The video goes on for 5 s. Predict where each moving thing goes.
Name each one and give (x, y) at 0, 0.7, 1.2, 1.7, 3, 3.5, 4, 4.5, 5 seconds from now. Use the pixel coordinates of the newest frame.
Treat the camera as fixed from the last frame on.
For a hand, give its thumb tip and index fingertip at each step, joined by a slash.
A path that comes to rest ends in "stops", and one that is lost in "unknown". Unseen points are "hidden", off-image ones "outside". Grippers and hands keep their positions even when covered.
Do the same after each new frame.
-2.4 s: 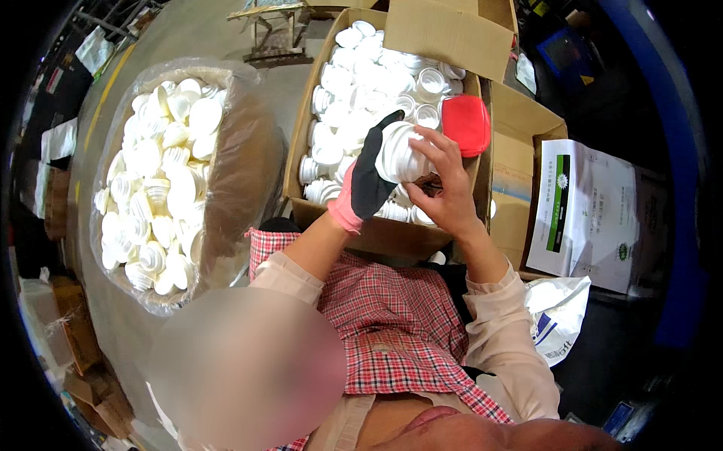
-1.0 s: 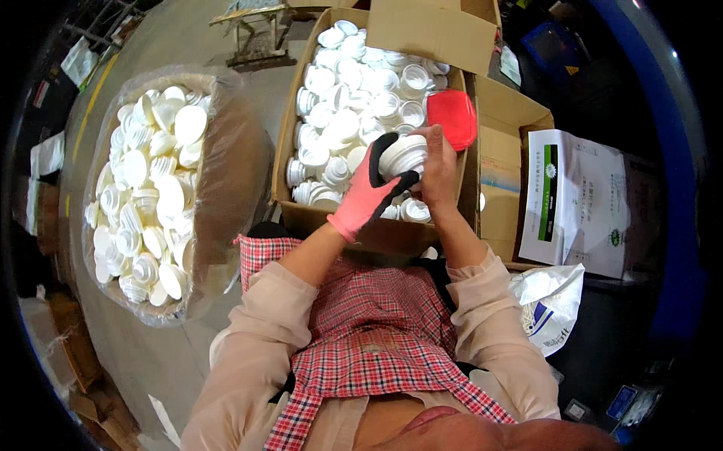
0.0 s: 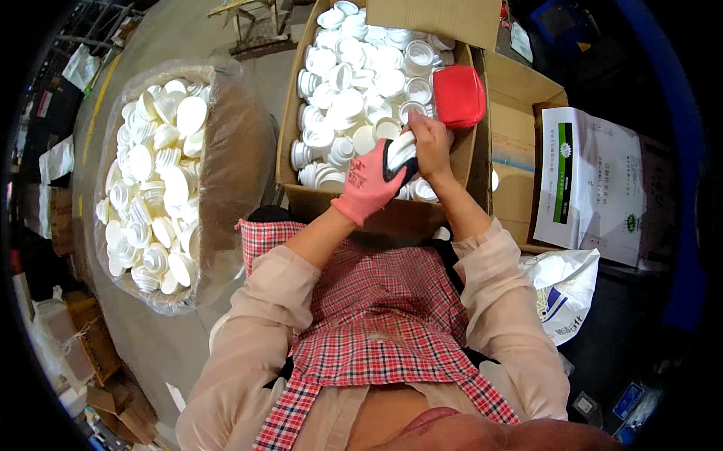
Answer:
white plastic lid with threaded collar: (401, 154) (326, 103) hidden hidden hidden hidden hidden hidden hidden
white round plastic lid: hidden (390, 133) (387, 136) (268, 129) (361, 128) (380, 143) (357, 111) hidden hidden
white threaded plastic collar: hidden hidden hidden hidden (380, 130) (394, 135) (362, 113) hidden hidden
white round plastic lid: hidden hidden hidden hidden hidden hidden hidden (348, 111) (280, 116)
left hand: (404, 167)/(391, 142) (283, 118)/(314, 98) (264, 113)/(292, 108) (220, 119)/(265, 98) (372, 135)/(367, 96) (395, 158)/(386, 108) (329, 135)/(327, 117) (205, 140)/(219, 114) (221, 118)/(267, 93)
right hand: (415, 108)/(406, 134) (413, 129)/(408, 108) (379, 145)/(383, 137) (354, 160)/(344, 140) (381, 163)/(386, 111) (416, 106)/(396, 105) (431, 88)/(407, 94) (352, 122)/(349, 109) (380, 121)/(382, 108)

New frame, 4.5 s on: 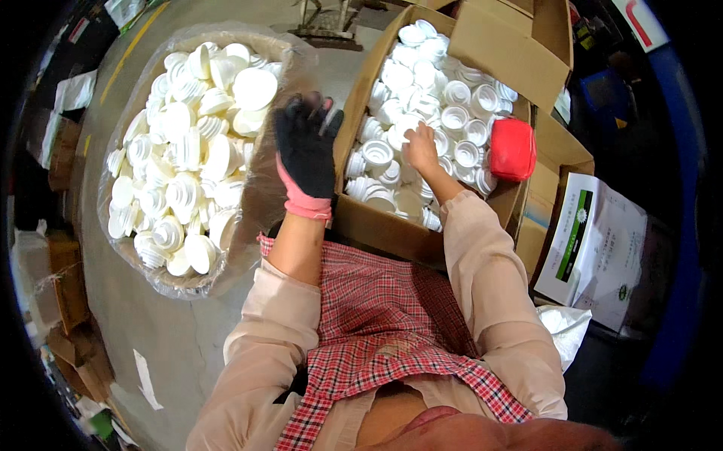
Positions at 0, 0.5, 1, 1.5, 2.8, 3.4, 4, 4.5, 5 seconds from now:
white round plastic lid: (407, 132) (369, 126) (397, 128) (458, 185) (455, 168) (469, 182) hidden hidden hidden
white threaded plastic collar: hidden (437, 142) (461, 135) (475, 184) (466, 174) (480, 178) hidden hidden hidden
white round plastic lid: hidden hidden hidden hidden hidden hidden (401, 136) (376, 138) (388, 127)
left hand: (279, 123)/(302, 101) (306, 107)/(358, 96) (351, 113)/(378, 99) (473, 201)/(475, 153) (472, 188)/(473, 151) (464, 192)/(451, 165) (296, 132)/(318, 113) (366, 131)/(361, 128) (392, 150)/(379, 103)
right hand: (407, 144)/(408, 131) (433, 150)/(438, 139) (468, 150)/(468, 138) (495, 176)/(494, 162) (460, 204)/(479, 157) (516, 152)/(482, 159) (407, 165)/(406, 144) (398, 126)/(391, 115) (460, 146)/(461, 126)

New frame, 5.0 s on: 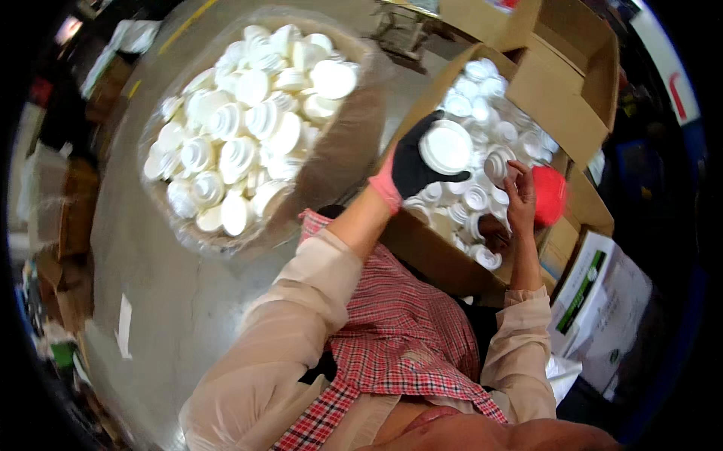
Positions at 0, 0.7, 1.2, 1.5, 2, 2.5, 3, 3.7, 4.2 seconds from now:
white round plastic lid: (445, 147) (485, 192) (486, 193) (488, 193) (495, 211) (483, 217) (485, 187) (483, 200) (234, 100)
white threaded plastic collar: (500, 166) (516, 208) (513, 205) (513, 205) (517, 210) (502, 216) (502, 195) (502, 205) (227, 97)
left hand: (452, 164)/(448, 122) (506, 218)/(517, 179) (503, 213)/(518, 179) (505, 213)/(516, 177) (499, 226)/(500, 198) (494, 232)/(491, 209) (492, 182)/(498, 180) (505, 226)/(490, 192) (255, 111)/(253, 104)
right hand: (503, 180)/(508, 162) (503, 231)/(536, 196) (501, 228)/(530, 194) (498, 227)/(527, 192) (547, 195)/(524, 202) (519, 191)/(499, 208) (523, 195)/(517, 178) (534, 187)/(514, 191) (503, 201)/(498, 209)

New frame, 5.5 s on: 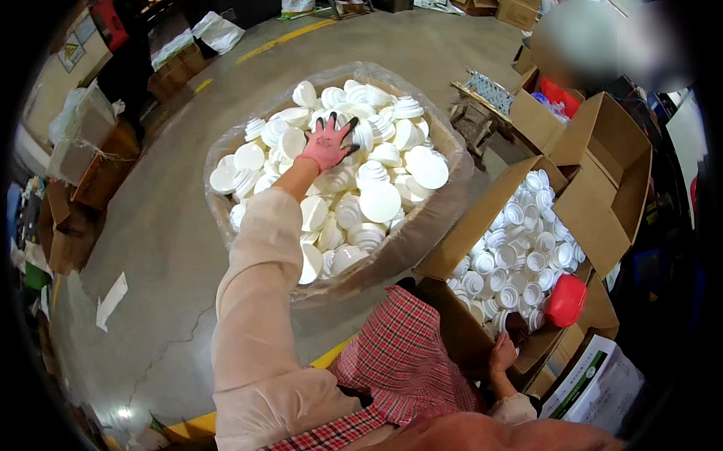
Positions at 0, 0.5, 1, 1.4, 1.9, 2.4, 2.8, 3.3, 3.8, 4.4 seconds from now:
white round plastic lid: hidden hidden hidden hidden hidden hidden (475, 312) (489, 300) (527, 257) (547, 279)
white threaded plastic collar: hidden hidden hidden hidden hidden hidden hidden hidden (504, 296) (536, 307)
left hand: (352, 150)/(351, 122) (348, 116)/(338, 99) (406, 145)/(406, 124) (418, 143)/(419, 120) (399, 177)/(398, 152) (304, 200)/(299, 180) (478, 232)/(479, 206) (507, 260)/(504, 261) (511, 224)/(533, 240) (542, 306)/(549, 272)
right hand: (502, 333)/(501, 338) (498, 334)/(496, 340) (500, 336)/(498, 342) (500, 334)/(498, 341) (502, 333)/(501, 339) (500, 336)/(500, 339) (498, 318)/(503, 314) (496, 299)/(498, 294) (496, 304)/(499, 301) (548, 311)/(555, 286)

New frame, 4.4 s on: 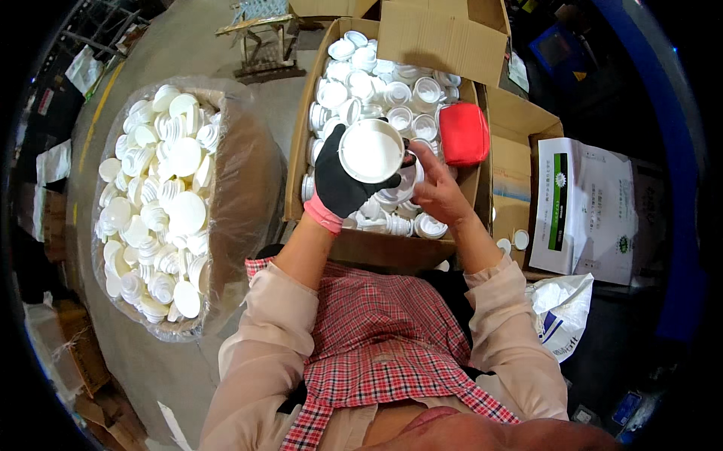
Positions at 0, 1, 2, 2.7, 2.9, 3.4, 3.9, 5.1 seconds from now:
white round plastic lid: (371, 151) (380, 153) (392, 149) (374, 137) (400, 159) (396, 143) (394, 151) hidden
white threaded plastic collar: (401, 180) (398, 157) (395, 149) (377, 138) (400, 161) (397, 144) (395, 153) hidden
brown cloth: (429, 196) (429, 196) (429, 196) (421, 156) (431, 160) (439, 170) (396, 174) (428, 193)
left hand: (399, 179)/(379, 137) (392, 167)/(387, 124) (388, 164)/(388, 140) (364, 139)/(376, 128) (401, 166)/(400, 146) (393, 157)/(391, 133) (381, 158)/(395, 153) (241, 189)/(228, 169)
right hand: (412, 180)/(409, 143) (395, 188)/(409, 137) (438, 139)/(429, 137) (430, 167)/(431, 152) (432, 161)/(436, 149) (442, 173)/(441, 160) (402, 195)/(393, 186) (549, 200)/(551, 191)

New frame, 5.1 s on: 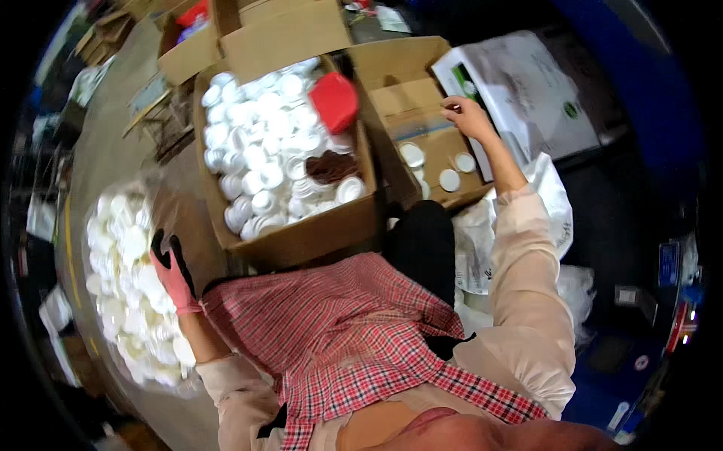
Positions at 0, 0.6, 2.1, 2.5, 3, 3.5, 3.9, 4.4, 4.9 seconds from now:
white plastic lids joined by sprues: (456, 171) (456, 171) (418, 160) (419, 142) (288, 128) (252, 172) (259, 188) (239, 202) (271, 161)
left hand: (171, 241)/(159, 231) (295, 191)/(293, 178) (237, 171)/(242, 166) (235, 168)/(243, 163) (288, 186)/(250, 146) (277, 188)/(254, 150) (280, 194)/(262, 151) (254, 193)/(240, 176) (225, 179)/(222, 176)
right hand: (443, 112)/(443, 104) (405, 167)/(427, 172) (409, 159)/(416, 159) (427, 144)/(431, 144) (308, 111)/(311, 112) (256, 144)/(257, 145) (254, 140)/(249, 152) (326, 117)/(324, 117) (292, 154)/(290, 139)

